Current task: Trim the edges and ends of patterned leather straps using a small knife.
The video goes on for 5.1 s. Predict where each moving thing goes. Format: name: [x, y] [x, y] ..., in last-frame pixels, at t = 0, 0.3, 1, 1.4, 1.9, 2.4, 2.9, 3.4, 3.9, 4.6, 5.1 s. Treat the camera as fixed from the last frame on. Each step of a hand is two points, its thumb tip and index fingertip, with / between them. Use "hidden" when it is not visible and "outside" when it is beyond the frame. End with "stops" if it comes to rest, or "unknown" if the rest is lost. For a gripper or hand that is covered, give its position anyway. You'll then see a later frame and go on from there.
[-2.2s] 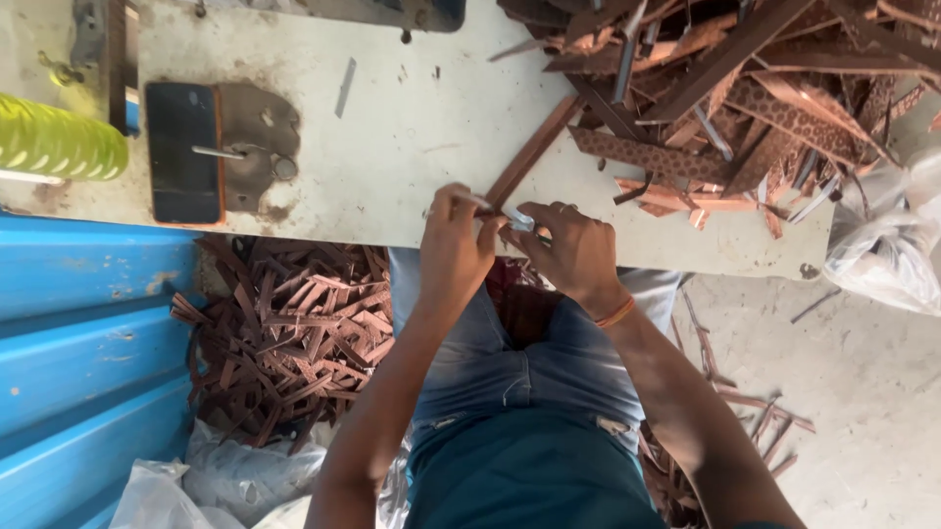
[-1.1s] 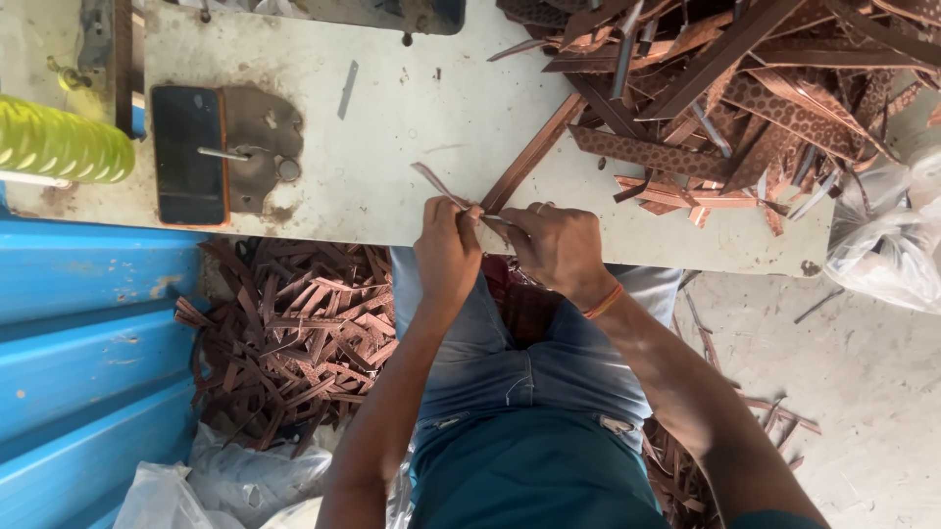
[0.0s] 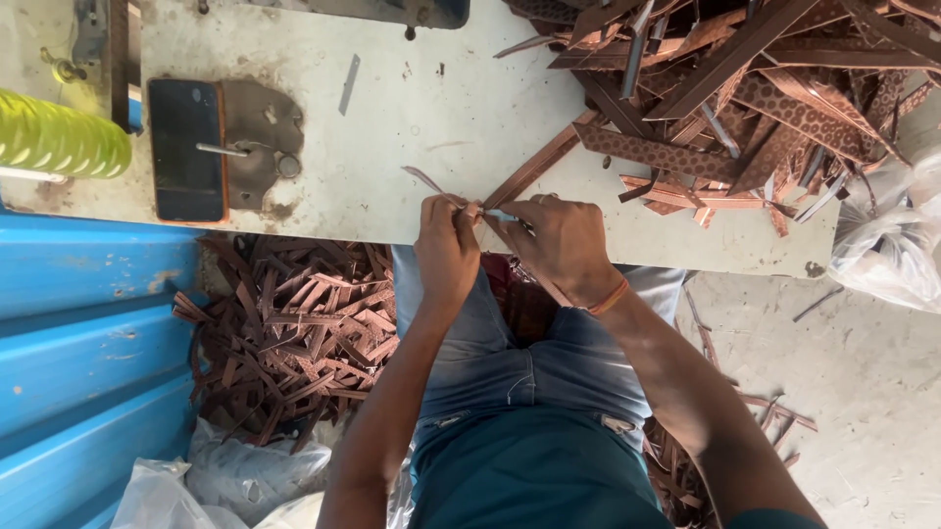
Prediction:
small thread-snip knife: [506, 217] [509, 219] [505, 215] [506, 216] [523, 254] [379, 357] [757, 240] [794, 285] [583, 360] [550, 215] [548, 229]
V-shaped brown leather strap: [532, 166] [534, 165] [531, 157] [531, 155] [520, 172] [272, 332] hidden hidden hidden hidden hidden
V-shaped brown leather strap: [665, 156] [665, 156] [665, 156] [665, 156] [665, 156] [665, 156] [686, 168] [720, 241] [488, 295] [509, 165] [530, 163]
left hand: [469, 204]/[467, 214] [473, 206]/[467, 217] [467, 204]/[468, 212] [467, 204]/[468, 212] [426, 244]/[433, 238] [535, 277]/[538, 268] [543, 278]/[538, 271] [551, 292]/[549, 290] [499, 303]/[515, 275] [490, 227]/[479, 217] [504, 225]/[498, 218]
right hand: [503, 222]/[506, 209] [503, 224]/[504, 212] [504, 218]/[500, 203] [499, 220]/[497, 204] [523, 261]/[530, 230] [413, 343]/[392, 305] [722, 219]/[731, 212] [740, 264]/[749, 282] [561, 345]/[552, 330] [546, 221]/[546, 195] [521, 231]/[523, 220]

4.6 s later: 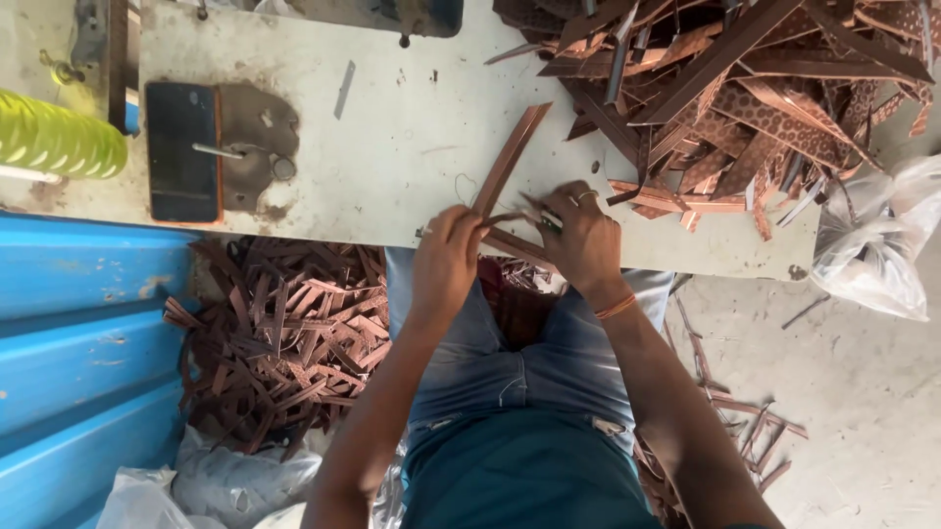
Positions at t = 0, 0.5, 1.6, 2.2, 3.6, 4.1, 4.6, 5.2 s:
small thread-snip knife: [544, 216] [542, 229] [546, 243] [544, 242] [518, 235] [509, 234] stops
V-shaped brown leather strap: [504, 168] [525, 165] [515, 153] [527, 174] stops
right hand: [540, 222]/[540, 197] [516, 231]/[518, 221] [538, 248]/[546, 217] [517, 246]/[536, 208] [519, 243]/[521, 226] [520, 240]/[516, 229] [520, 238]/[519, 221] [515, 238]/[518, 232]

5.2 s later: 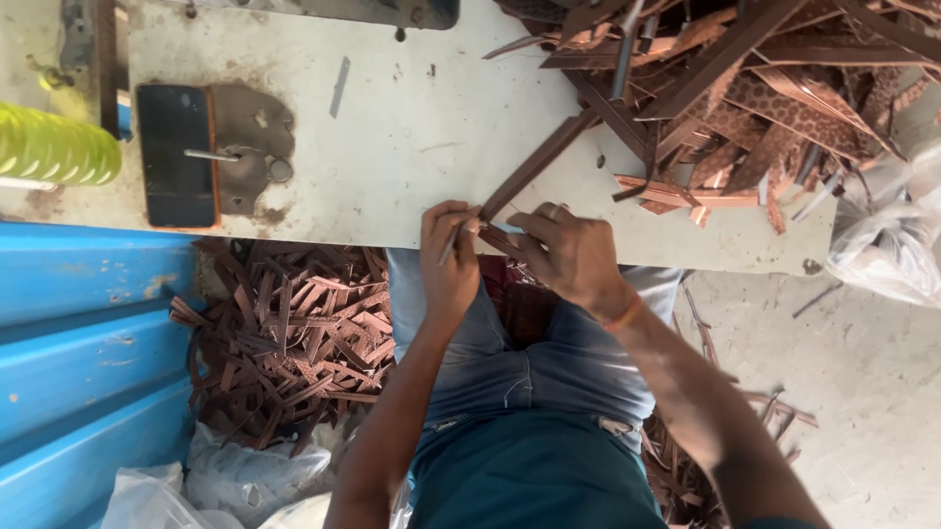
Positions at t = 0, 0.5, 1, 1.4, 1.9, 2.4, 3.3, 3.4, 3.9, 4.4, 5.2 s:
small thread-snip knife: [509, 229] [503, 231] [508, 234] [499, 231] [507, 229] [502, 224] [547, 227] [544, 227] [543, 237] [518, 227] [513, 226]
V-shaped brown leather strap: [531, 168] [527, 172] [523, 170] [522, 170] [522, 173] [514, 169] [538, 147] [537, 147] [532, 163] stops
left hand: [470, 221]/[476, 216] [480, 226]/[483, 222] [471, 221]/[475, 215] [473, 220]/[477, 221] [468, 220]/[473, 219] [461, 220]/[469, 221] [507, 215]/[496, 208] [516, 229]/[496, 207] [484, 214]/[477, 209] [489, 216]/[482, 212] [481, 216]/[476, 211]
right hand: [513, 235]/[516, 230] [514, 235]/[511, 223] [516, 240]/[513, 223] [507, 241]/[508, 228] [514, 235]/[512, 220] [512, 234]/[507, 225] [529, 236]/[543, 204] [526, 235]/[543, 203] [526, 234]/[537, 208] [503, 231]/[510, 219] [510, 232]/[515, 218]

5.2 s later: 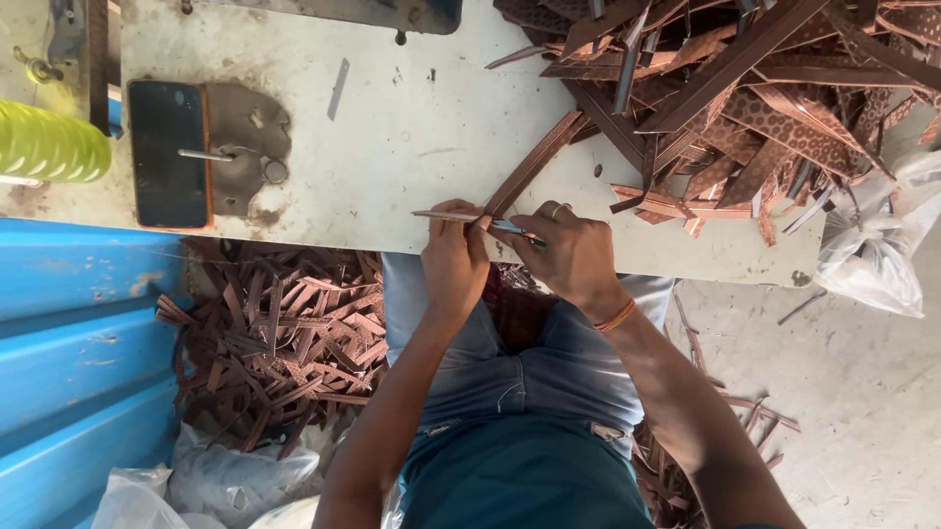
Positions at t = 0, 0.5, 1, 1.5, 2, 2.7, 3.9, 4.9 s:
small thread-snip knife: [515, 229] [516, 232] [513, 229] [511, 230] [515, 227] [529, 224] [500, 319] [597, 340]
V-shaped brown leather strap: [529, 169] [533, 169] [529, 170] [532, 169] [530, 165] [519, 163] [276, 396] [276, 396]
left hand: [482, 219]/[477, 214] [476, 218]/[472, 212] [472, 217]/[467, 221] [478, 215]/[469, 210] [472, 214]/[464, 210] [461, 213]/[465, 217] [540, 274]/[530, 266] [385, 290]/[344, 287]
right hand: [511, 235]/[516, 221] [516, 239]/[520, 225] [512, 229]/[515, 222] [503, 238]/[510, 221] [510, 230]/[516, 217] [517, 230]/[525, 216] [487, 326]/[479, 293] [582, 336]/[576, 318]

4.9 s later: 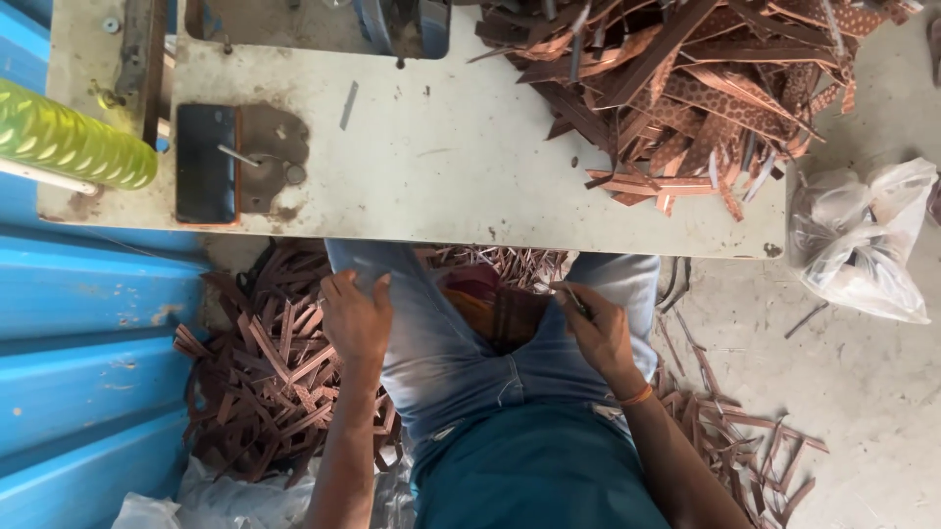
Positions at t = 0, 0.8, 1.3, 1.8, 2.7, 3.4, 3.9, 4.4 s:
small thread-snip knife: [575, 301] [537, 294] [589, 326] [583, 303] [522, 191] [516, 203] [495, 201] [489, 202]
V-shaped brown leather strap: [576, 118] [576, 118] [576, 118] [536, 163] [493, 154] [495, 146] stops
left hand: [385, 274]/[349, 274] [411, 331]/[392, 358] [579, 153]/[569, 163] [509, 174]/[496, 158] [466, 207]/[466, 191] [471, 196]/[472, 191] stops
right hand: [560, 296]/[555, 285] [521, 293]/[517, 284] [575, 320]/[564, 310] [572, 300]/[560, 295] [525, 181]/[518, 177] [495, 206]/[506, 183] [501, 206]/[498, 192] [495, 206]/[495, 197]

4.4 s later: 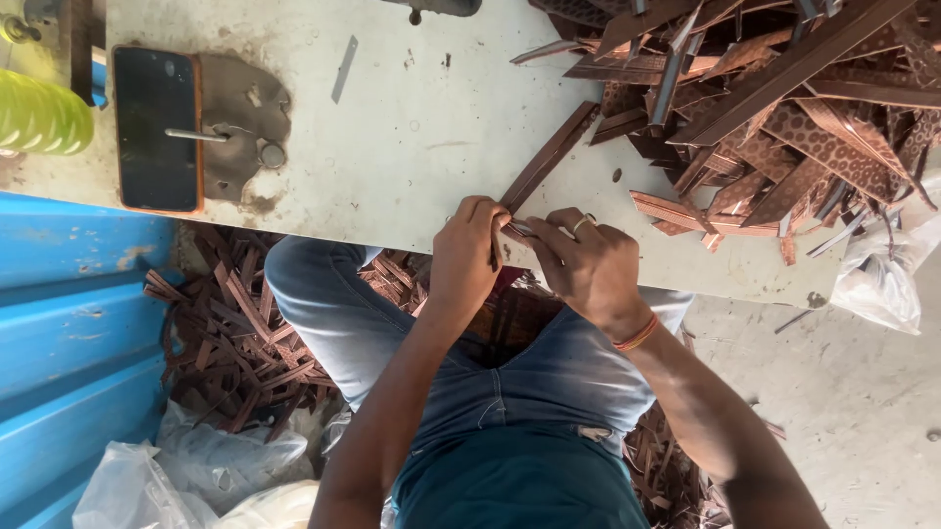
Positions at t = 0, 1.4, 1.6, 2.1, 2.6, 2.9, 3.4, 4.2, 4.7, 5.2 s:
small thread-snip knife: [523, 229] [516, 222] [523, 223] [534, 227] [531, 235] [523, 229] [515, 223] [521, 234] [528, 231] [463, 296]
V-shaped brown leather strap: [545, 163] [534, 164] [540, 164] [546, 178] [542, 171] [542, 170] [539, 167] [539, 174] [541, 173] [475, 222]
left hand: [505, 217]/[501, 215] [494, 217]/[492, 213] [490, 218]/[493, 213] [490, 225]/[492, 216] [495, 218]/[487, 218] [484, 213]/[478, 214] [480, 215]/[475, 214] [465, 204]/[471, 214] [459, 204]/[468, 208] [456, 287]/[473, 279]
right hand: [531, 236]/[531, 224] [521, 226]/[520, 216] [528, 224]/[523, 217] [532, 233]/[530, 219] [528, 239]/[532, 224] [529, 233]/[527, 224] [517, 230]/[519, 217] [516, 236]/[521, 220] [516, 233]/[533, 219] [445, 312]/[446, 282]

